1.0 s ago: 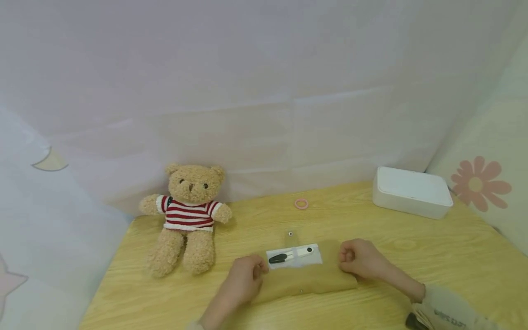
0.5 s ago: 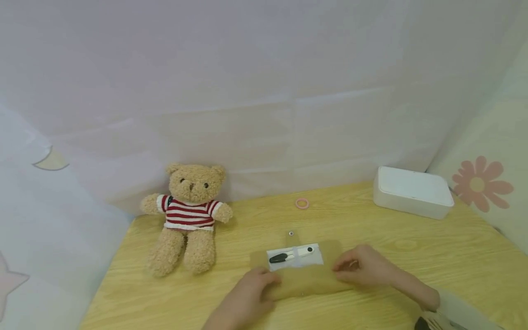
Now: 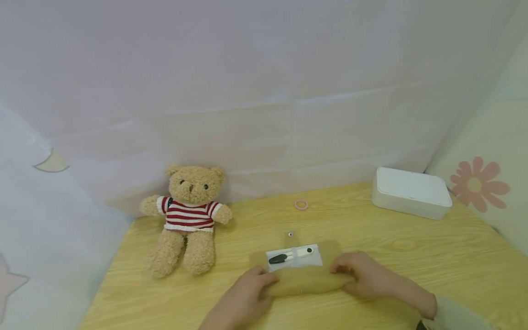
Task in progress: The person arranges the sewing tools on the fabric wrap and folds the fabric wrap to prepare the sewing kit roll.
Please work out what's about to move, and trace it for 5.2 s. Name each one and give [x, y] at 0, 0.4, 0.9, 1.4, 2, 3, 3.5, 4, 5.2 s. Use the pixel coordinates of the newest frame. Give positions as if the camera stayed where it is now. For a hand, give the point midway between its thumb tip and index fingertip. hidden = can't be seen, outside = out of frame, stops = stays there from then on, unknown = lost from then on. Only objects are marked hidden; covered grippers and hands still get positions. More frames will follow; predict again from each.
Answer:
tan fabric sewing kit wrap: [300, 270] [302, 276] [301, 286] [300, 285] [299, 286] [299, 282] stops
left hand: [268, 288] [269, 285] [263, 281] [261, 282] [281, 287] [283, 273] [277, 280] [276, 272] [284, 266]
right hand: [330, 280] [329, 276] [328, 271] [323, 267] [305, 281] [299, 273] [302, 273] [303, 270] [303, 269]

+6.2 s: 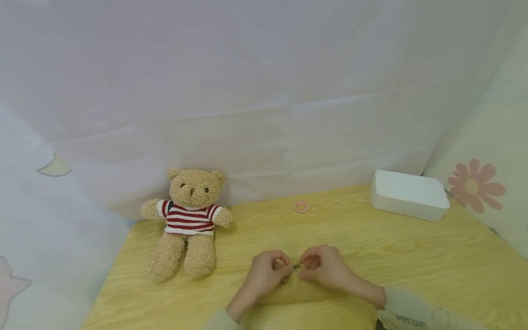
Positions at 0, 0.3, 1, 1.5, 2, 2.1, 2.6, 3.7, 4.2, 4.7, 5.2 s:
left hand: [286, 269] [286, 271] [286, 263] [287, 260] [290, 268] [289, 268] [286, 266] [286, 264] [284, 266] [282, 260] [280, 247]

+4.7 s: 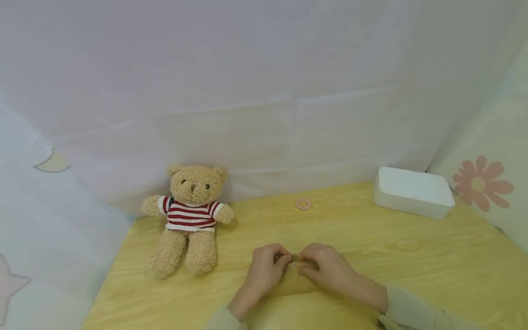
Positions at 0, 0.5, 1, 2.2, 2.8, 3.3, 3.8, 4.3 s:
tan fabric sewing kit wrap: [295, 276] [294, 276] [295, 271] [298, 266] stops
left hand: [284, 259] [282, 246] [285, 253] [286, 260] [287, 261] [287, 262] [285, 262] [263, 271]
right hand: [292, 267] [289, 274] [290, 265] [293, 257] [291, 260] [290, 260] [294, 260] [323, 262]

